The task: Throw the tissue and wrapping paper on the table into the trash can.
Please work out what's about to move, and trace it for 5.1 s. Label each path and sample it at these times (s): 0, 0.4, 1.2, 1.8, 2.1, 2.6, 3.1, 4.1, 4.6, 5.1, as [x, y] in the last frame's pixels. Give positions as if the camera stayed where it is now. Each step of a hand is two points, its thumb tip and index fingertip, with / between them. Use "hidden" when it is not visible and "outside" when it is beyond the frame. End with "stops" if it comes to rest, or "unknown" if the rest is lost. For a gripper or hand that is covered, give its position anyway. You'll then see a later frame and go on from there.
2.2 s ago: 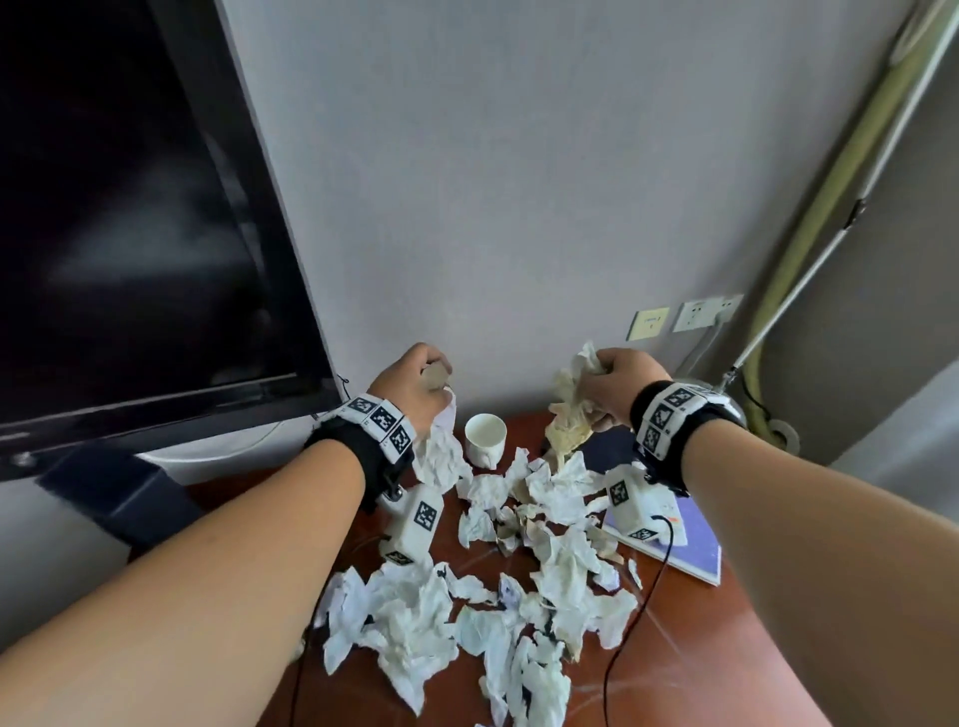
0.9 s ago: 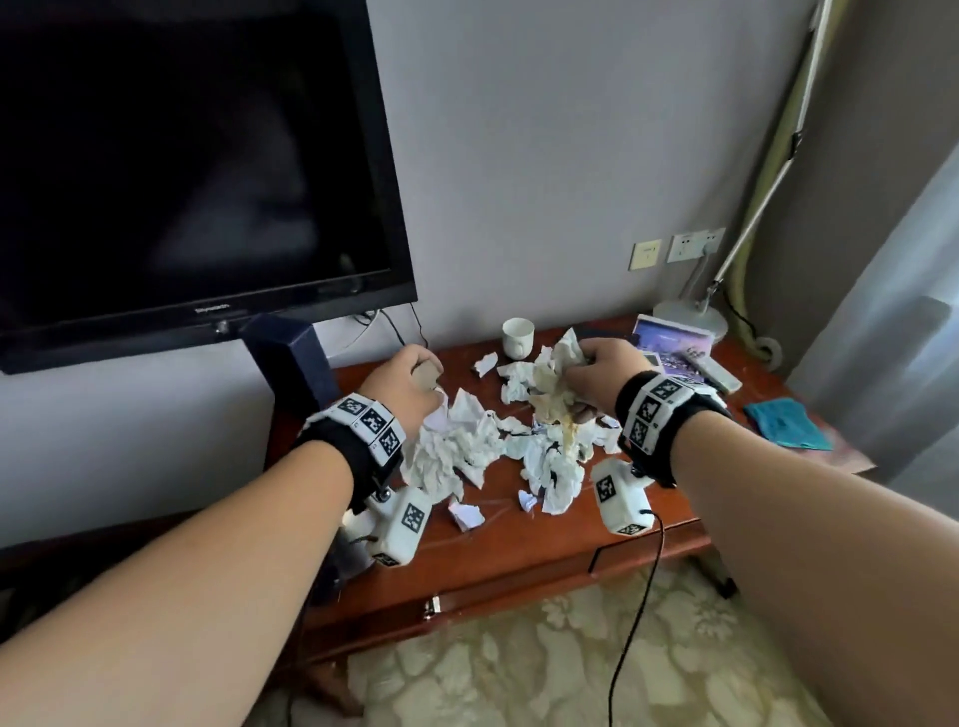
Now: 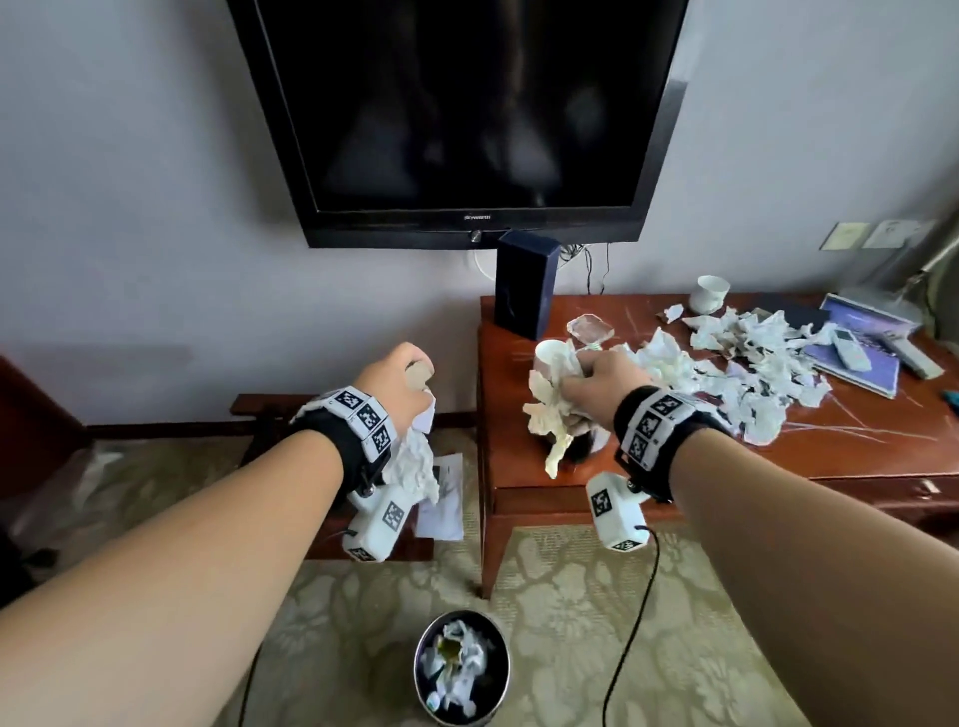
white tissue bunch with brown paper: [414, 447] [417, 530] [437, 633] [446, 653] [457, 679] [457, 679] [457, 679] hidden hidden hidden
yellow-stained crumpled tissue: [556, 408] [487, 482] [472, 587] [466, 633] [472, 636] [458, 641] [458, 641] hidden hidden hidden
left hand: [423, 396]/[428, 374] [422, 484]/[423, 466] [438, 589]/[431, 575] [446, 623]/[438, 603] [455, 627]/[447, 625] [463, 613]/[452, 614] [464, 558]/[452, 524] [693, 300]/[689, 227] [861, 308]/[840, 241] [854, 300]/[843, 250]
right hand: [575, 388]/[567, 393] [516, 471]/[503, 477] [492, 597]/[487, 594] [482, 653]/[480, 646] [486, 655]/[485, 649] [484, 655]/[498, 639] [492, 586]/[513, 552] [779, 402]/[848, 318] outside [933, 358]/outside

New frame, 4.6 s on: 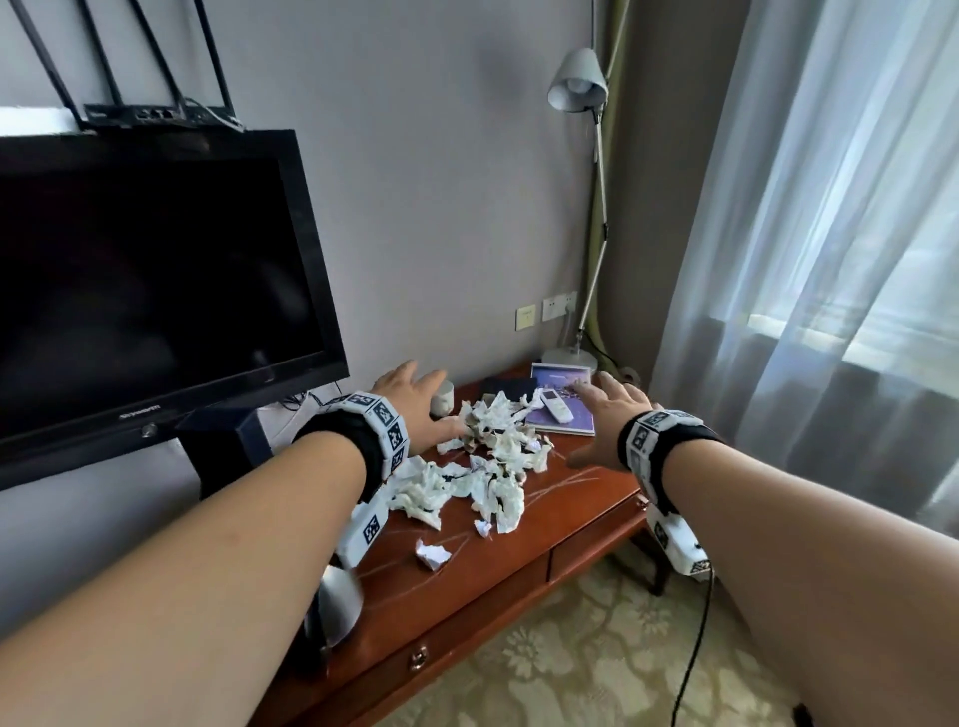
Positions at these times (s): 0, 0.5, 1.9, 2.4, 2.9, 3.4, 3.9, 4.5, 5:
bunch of white, lilac and brown paper scraps: hidden hidden [471, 425] [471, 425] [485, 429] [498, 437] [486, 439] [456, 436] [450, 438]
off-white tissue with brown wrapper: hidden hidden [496, 415] [496, 415] [503, 423] [516, 408] [504, 413] [495, 432] [485, 420]
left hand: [465, 424]/[439, 366] [494, 397]/[477, 356] [476, 408]/[462, 399] [496, 418]/[488, 407] [488, 408]/[482, 403] [505, 428]/[496, 411] [486, 420]/[488, 415] [460, 419]/[459, 410] [451, 427]/[450, 417]
right hand: [561, 460]/[577, 381] [563, 424]/[576, 373] [522, 406]/[526, 393] [508, 415]/[506, 407] [517, 411]/[518, 412] [532, 390]/[530, 391] [514, 397]/[509, 393] [507, 419]/[499, 417] [494, 405]/[485, 397]

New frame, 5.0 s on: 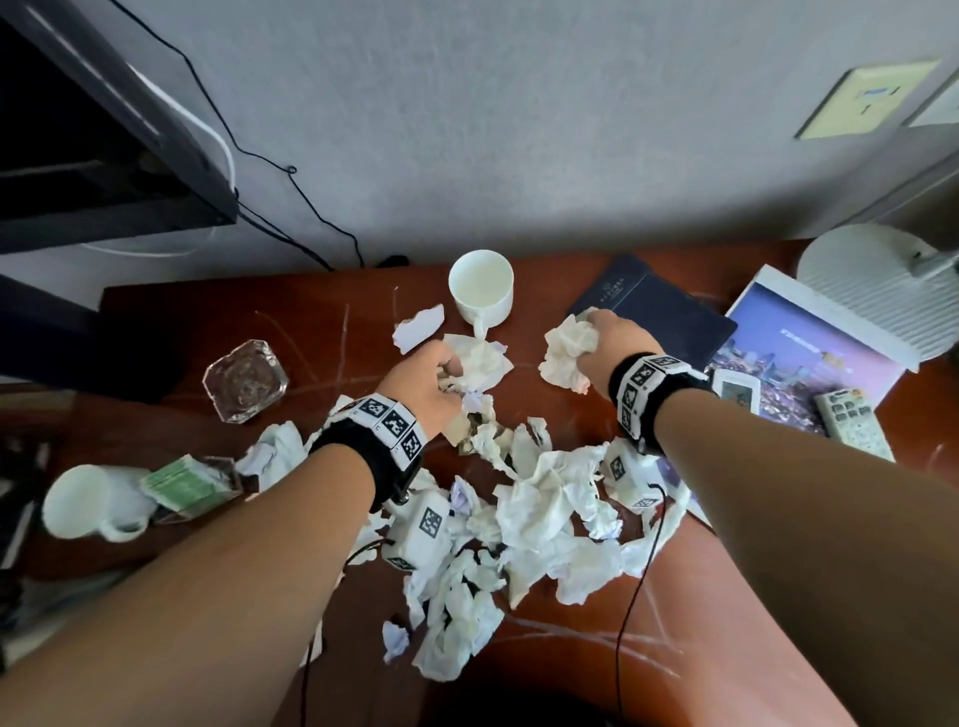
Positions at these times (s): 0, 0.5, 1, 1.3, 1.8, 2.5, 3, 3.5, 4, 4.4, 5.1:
bunch of white, lilac and brown paper scraps: [472, 378] [476, 378] [486, 375] [471, 382] [491, 369] [371, 412] outside hidden hidden hidden outside
off-white tissue with brown wrapper: [568, 354] [563, 387] [559, 392] [547, 400] [594, 350] [600, 412] outside hidden hidden hidden outside
left hand: [451, 396]/[458, 374] [462, 396]/[468, 381] [479, 376]/[476, 354] [454, 397]/[456, 372] [476, 358]/[480, 331] [368, 382]/[383, 359] [1, 637]/outside unknown
right hand: [589, 355]/[590, 315] [596, 393]/[580, 375] [581, 364]/[583, 366] [589, 383]/[568, 365] [614, 330]/[627, 343] [648, 423]/[687, 391] unknown

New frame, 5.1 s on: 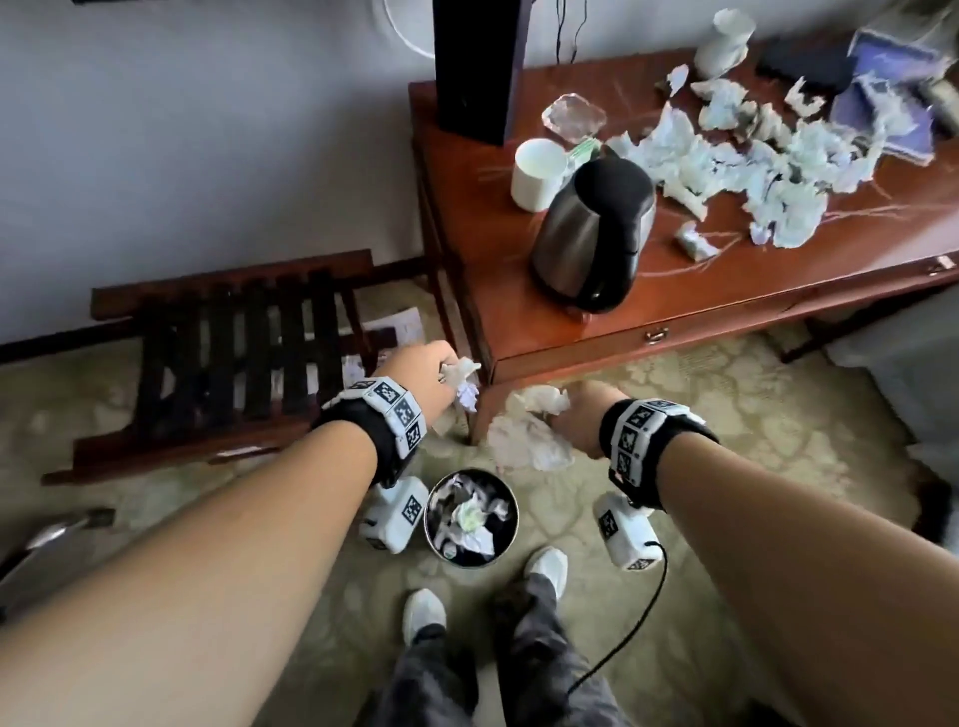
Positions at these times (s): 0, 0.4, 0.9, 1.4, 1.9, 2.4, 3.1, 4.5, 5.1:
bunch of white, lilac and brown paper scraps: [460, 384] [444, 493] [449, 504] [453, 502] [453, 502] [453, 502] hidden hidden hidden
off-white tissue with brown wrapper: [529, 430] [494, 507] [471, 499] [478, 501] [478, 501] [478, 501] hidden hidden hidden
left hand: [450, 374]/[456, 371] [436, 493]/[433, 480] [456, 518]/[442, 499] [468, 539]/[456, 512] [461, 545]/[449, 518] [467, 408]/[451, 351] outside [955, 28]/outside [876, 48]/[862, 4]
right hand: [558, 416]/[556, 415] [510, 503]/[519, 496] [475, 515]/[484, 491] [472, 537]/[471, 510] [475, 526]/[472, 508] [528, 415]/[550, 373] outside outside outside

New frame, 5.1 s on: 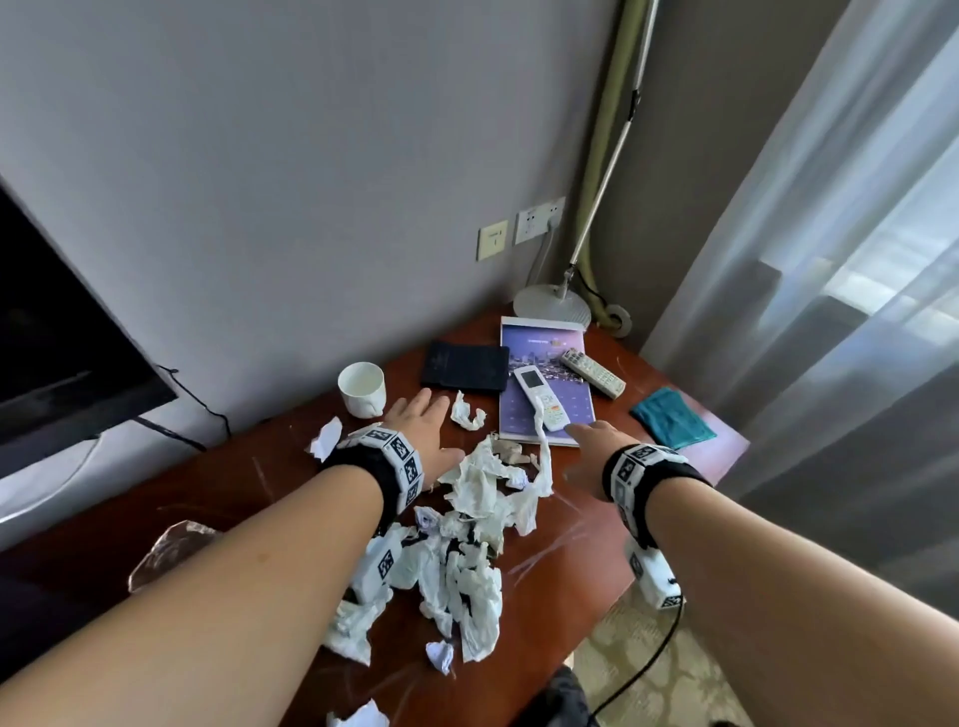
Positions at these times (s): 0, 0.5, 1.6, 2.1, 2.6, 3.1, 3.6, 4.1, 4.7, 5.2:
small bunch of tissue and brown paper scraps: hidden [454, 457] [422, 479] [404, 501] [394, 467] [400, 492] [408, 485] [355, 469] [362, 494] [352, 496]
tissue strip with crumpled wrapper: [527, 450] [527, 450] [500, 434] [488, 441] [510, 434] [525, 458] [498, 426] [466, 419] [468, 425] [471, 426]
left hand: [460, 448]/[440, 393] [464, 462]/[441, 425] [444, 503]/[426, 482] [415, 515]/[401, 490] [385, 495]/[390, 472] [396, 503]/[410, 474] [400, 498]/[405, 487] [369, 477]/[339, 451] [379, 509]/[350, 488] [346, 507]/[345, 495]
right hand: [569, 465]/[567, 426] [557, 462]/[503, 432] [507, 438]/[504, 441] [491, 441]/[498, 446] [517, 427]/[528, 439] [527, 449]/[533, 447] [498, 416]/[502, 419] [472, 416]/[453, 393] [474, 429]/[467, 415] [472, 424]/[470, 415]

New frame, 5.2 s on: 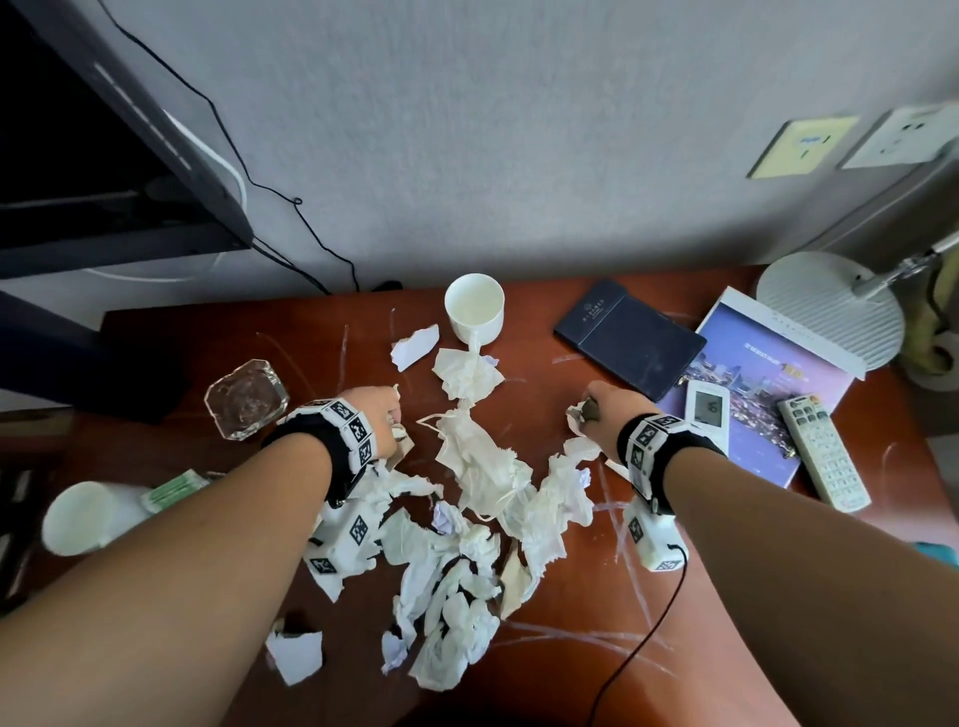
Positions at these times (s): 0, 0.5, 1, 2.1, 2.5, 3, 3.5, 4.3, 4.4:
small bunch of tissue and brown paper scraps: [399, 432] [385, 383] [329, 379] outside hidden outside outside outside outside
tissue strip with crumpled wrapper: [581, 423] [587, 393] [588, 439] outside hidden outside outside outside outside
left hand: [383, 443]/[393, 426] [378, 401]/[381, 376] [311, 393]/[322, 360] outside unknown
right hand: [584, 422]/[589, 407] [581, 380]/[593, 373] [575, 400]/[608, 409] outside unknown

